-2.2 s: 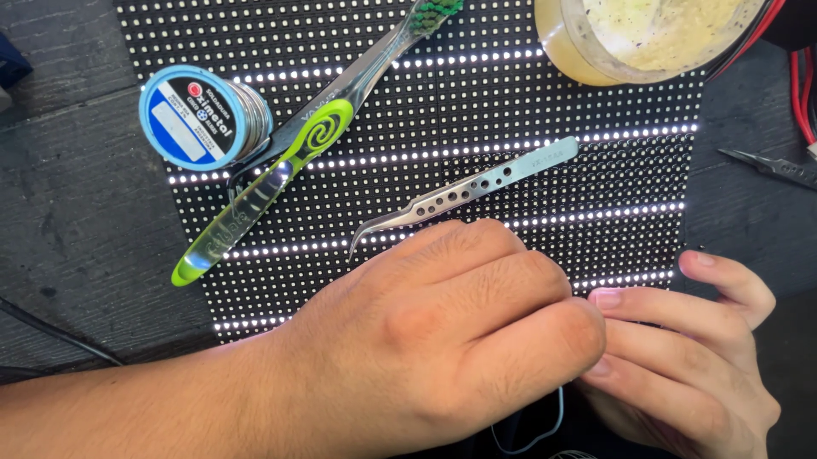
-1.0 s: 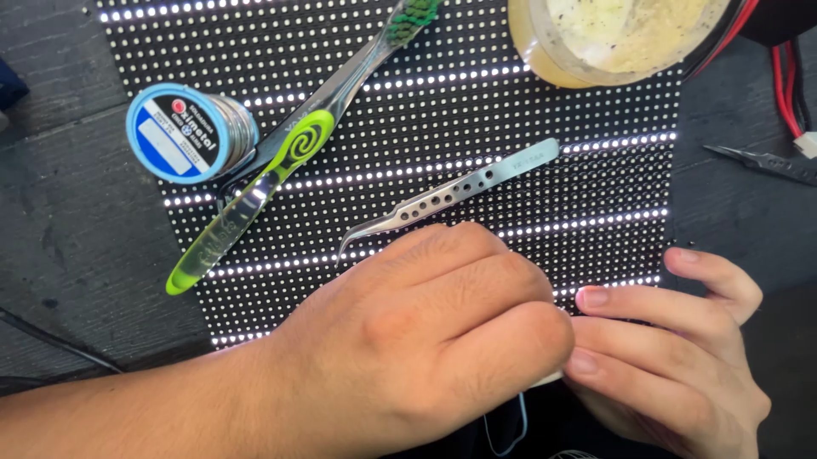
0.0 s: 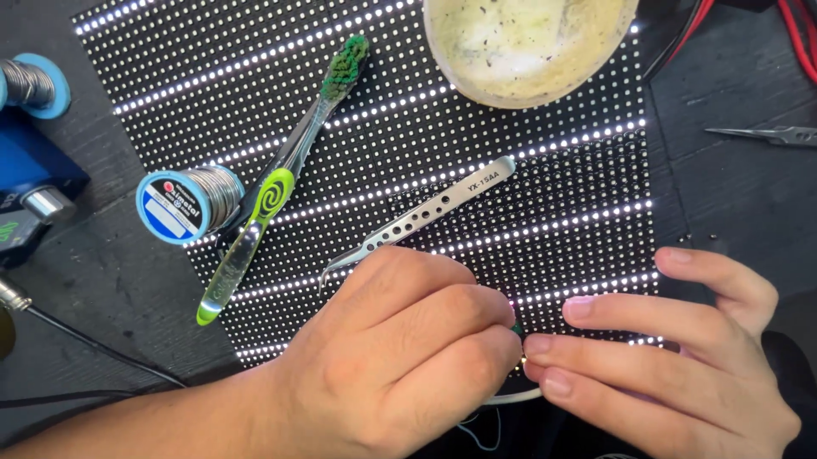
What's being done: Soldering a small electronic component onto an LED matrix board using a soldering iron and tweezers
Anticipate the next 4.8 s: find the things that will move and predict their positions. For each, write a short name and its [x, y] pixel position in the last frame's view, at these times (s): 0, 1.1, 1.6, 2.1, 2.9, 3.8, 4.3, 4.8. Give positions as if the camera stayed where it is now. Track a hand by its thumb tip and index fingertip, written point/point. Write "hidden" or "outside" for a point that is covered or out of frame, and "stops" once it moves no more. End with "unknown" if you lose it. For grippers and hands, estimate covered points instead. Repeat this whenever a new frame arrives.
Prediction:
grey and white test wire with probe tips: [504, 399] [503, 395] [493, 397] [481, 398] [439, 430] [434, 435] stops
left hand: [503, 343]/[506, 338] [496, 339]/[498, 345] [481, 337]/[480, 347] [466, 341]/[449, 357] [442, 331]/[413, 375] stops
right hand: [588, 385]/[548, 374] [578, 369]/[546, 369] [571, 368]/[538, 371] [561, 358]/[523, 377] [555, 364]/[521, 374] [547, 374]/[512, 376] [543, 366]/[511, 380] [544, 374]/[513, 384]

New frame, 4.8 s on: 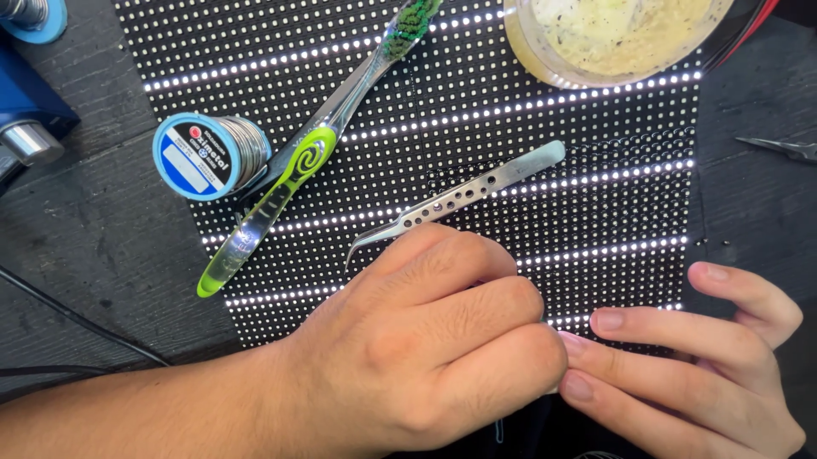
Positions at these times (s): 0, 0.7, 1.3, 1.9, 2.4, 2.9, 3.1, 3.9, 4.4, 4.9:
grey and white test wire with probe tips: [499, 430] [502, 434] [509, 435] [506, 436] [505, 434] [511, 433] [515, 432] [562, 438] outside hidden
left hand: [548, 317]/[492, 362] [551, 331]/[504, 364] [556, 339]/[511, 365] [553, 340]/[512, 362] [552, 337]/[511, 360] [556, 339]/[515, 361] [571, 348]/[517, 361] [584, 330]/[561, 348] [667, 446]/[642, 434] outside
right hand: [601, 366]/[566, 375] [612, 380]/[566, 377] [620, 401]/[572, 384] [619, 378]/[570, 380] [616, 384]/[569, 381] [611, 382]/[570, 379] [613, 384]/[571, 381] [629, 380]/[644, 413] outside unknown

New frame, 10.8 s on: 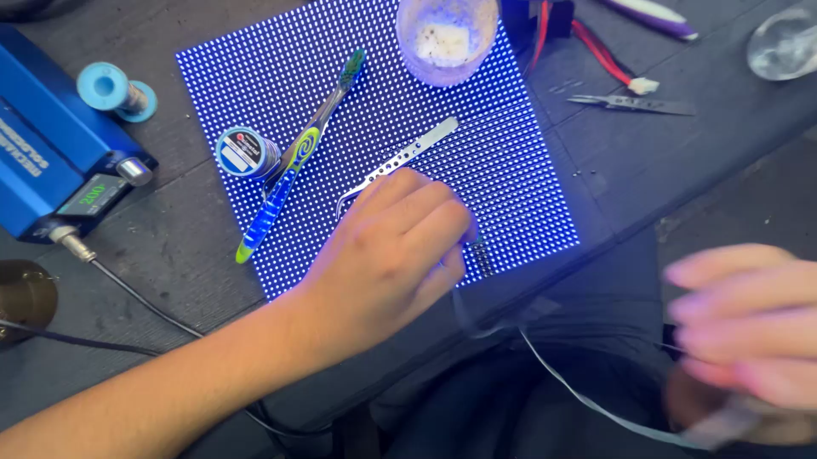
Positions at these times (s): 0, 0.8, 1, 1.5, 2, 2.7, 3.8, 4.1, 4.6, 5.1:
grey and white test wire with probe tips: [587, 402] [531, 258] [518, 256] [488, 255] [482, 251] [484, 251] [537, 233] [537, 230] [540, 226] [552, 245]
left hand: [457, 235]/[459, 239] [466, 178]/[465, 199] [462, 180]/[460, 201] [456, 171]/[440, 204] [452, 171]/[436, 204] [455, 170]/[440, 202] [465, 168]/[468, 189] [460, 161]/[463, 187] [459, 160]/[459, 188] [470, 249]/[480, 242]
right hand: [688, 360]/[741, 380] [520, 249]/[539, 235] [514, 244]/[529, 233] [495, 231]/[505, 228] [497, 229]/[500, 226] [499, 228]/[499, 224] [527, 248]/[549, 214] [529, 241]/[546, 221] [526, 241]/[547, 218] [535, 244]/[554, 221]

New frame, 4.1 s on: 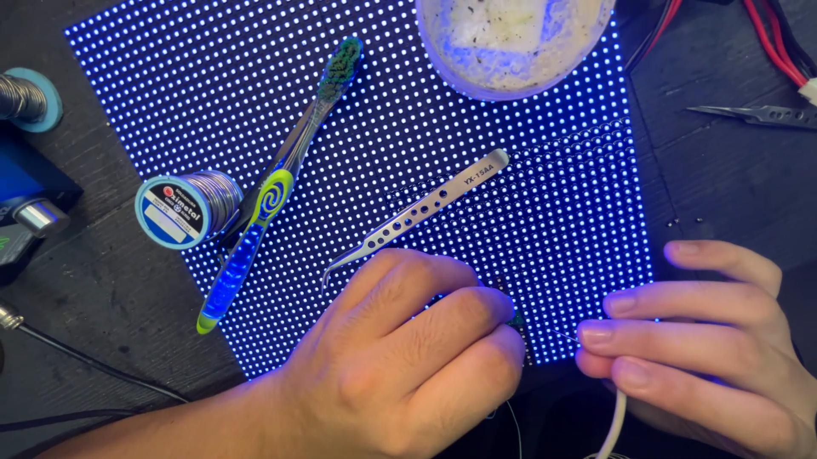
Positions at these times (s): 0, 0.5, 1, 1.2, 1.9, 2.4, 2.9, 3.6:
grey and white test wire with probe tips: [615, 427] [620, 420] [628, 415] [630, 414] [631, 409] [619, 404] [620, 405] outside
left hand: [498, 324]/[498, 343] [497, 317]/[492, 345] [499, 408]/[515, 385] [485, 423]/[517, 404] [482, 432]/[490, 384] [444, 416]/[458, 379] [441, 411]/[464, 387] outside
right hand: [585, 359]/[624, 366] [581, 358]/[623, 355] [593, 363]/[634, 357] [600, 372]/[637, 362] [603, 372]/[607, 368] [595, 372]/[599, 372] [595, 371]/[603, 372] outside

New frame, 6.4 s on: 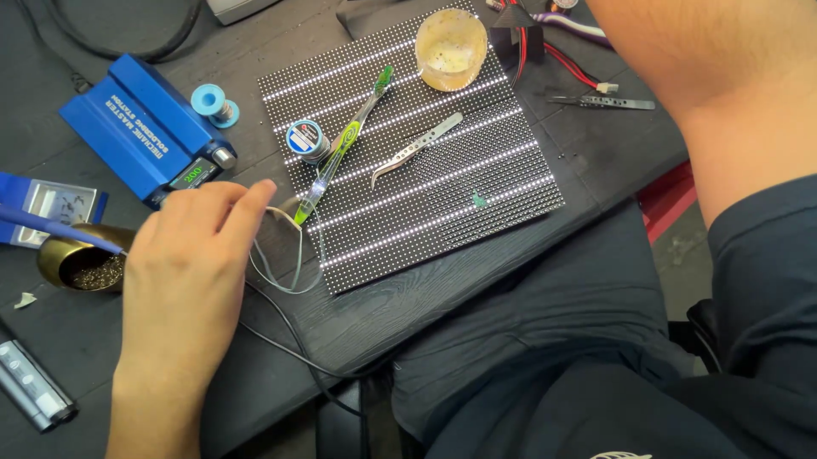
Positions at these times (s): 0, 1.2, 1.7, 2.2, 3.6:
grey and white test wire with probe tips: [299, 261] [266, 204] [269, 204] [326, 275] [265, 269]
left hand: [250, 228]/[263, 186] [371, 282]/[346, 254] [380, 293]/[357, 259] [338, 260]/[350, 243] [408, 178]/[408, 176]

